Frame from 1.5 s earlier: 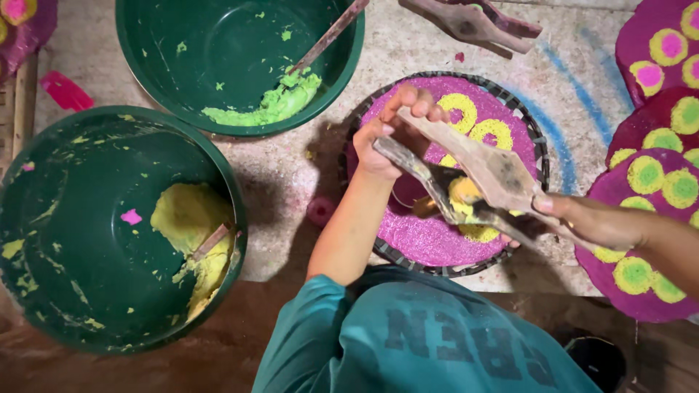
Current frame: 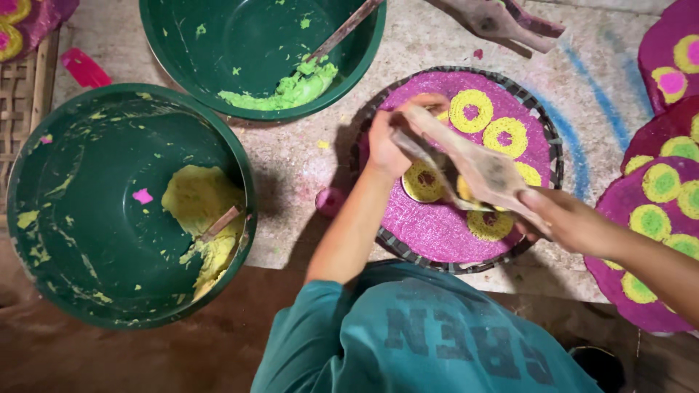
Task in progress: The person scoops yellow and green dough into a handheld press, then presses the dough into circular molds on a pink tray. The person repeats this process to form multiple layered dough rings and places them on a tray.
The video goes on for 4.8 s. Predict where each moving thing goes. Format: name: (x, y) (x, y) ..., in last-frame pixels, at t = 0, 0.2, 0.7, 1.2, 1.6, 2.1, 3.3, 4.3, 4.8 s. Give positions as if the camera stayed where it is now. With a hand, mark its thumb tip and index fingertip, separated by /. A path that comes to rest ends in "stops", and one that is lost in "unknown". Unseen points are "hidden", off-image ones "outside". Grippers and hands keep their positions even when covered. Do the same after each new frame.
wooden press with yellow dough: (481, 177) (557, 175) (626, 211) (513, 226) (483, 204) (484, 189) (542, 148) (564, 125) (573, 115)
wooden press with green dough: (494, 22) (494, 22) (494, 22) (494, 22) (494, 22) (494, 22) (494, 22) (481, 8) outside
thin white ring mold: (423, 182) (432, 176) (453, 216) (456, 220) (456, 220) (456, 220) (448, 218) (296, 231) (289, 216)
left hand: (398, 109)/(432, 99) (437, 190)/(432, 130) (442, 244)/(451, 177) (419, 149)/(490, 128) (384, 129)/(411, 152) (398, 120)/(417, 141) (444, 221)/(444, 171) (321, 243)/(272, 221) (373, 178)/(348, 151)
right hand: (524, 191)/(518, 222) (615, 213)/(561, 226) (670, 274)/(574, 245) (561, 240)/(525, 265) (522, 226)/(518, 248) (520, 212)/(518, 216) (573, 198)/(558, 199) (533, 54)/(572, 5) (559, 35)/(555, 49)

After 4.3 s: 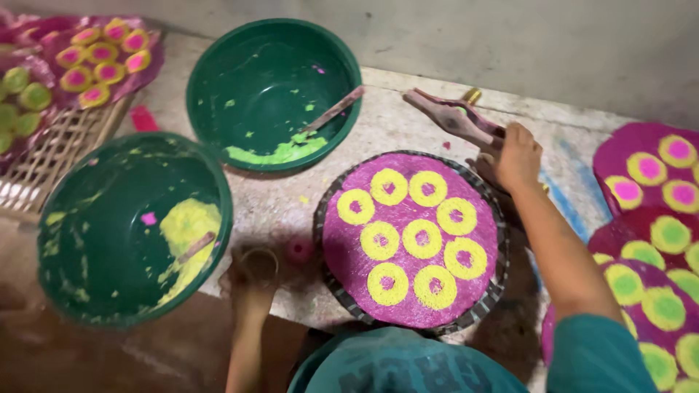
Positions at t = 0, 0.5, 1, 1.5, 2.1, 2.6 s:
wooden press with green dough: (459, 118) (479, 110) (420, 254) (400, 251) (384, 216) (365, 186)
left hand: (278, 280)/(238, 248) (323, 222)/(306, 196) (356, 180)/(367, 194) (336, 183)/(349, 201) (327, 153)/(340, 168) (306, 123)/(321, 138)
right hand: (483, 154)/(511, 122) (493, 140)/(496, 152) (464, 264)/(459, 301) (434, 265)/(442, 290) (415, 229)/(420, 234) (397, 199)/(403, 212)

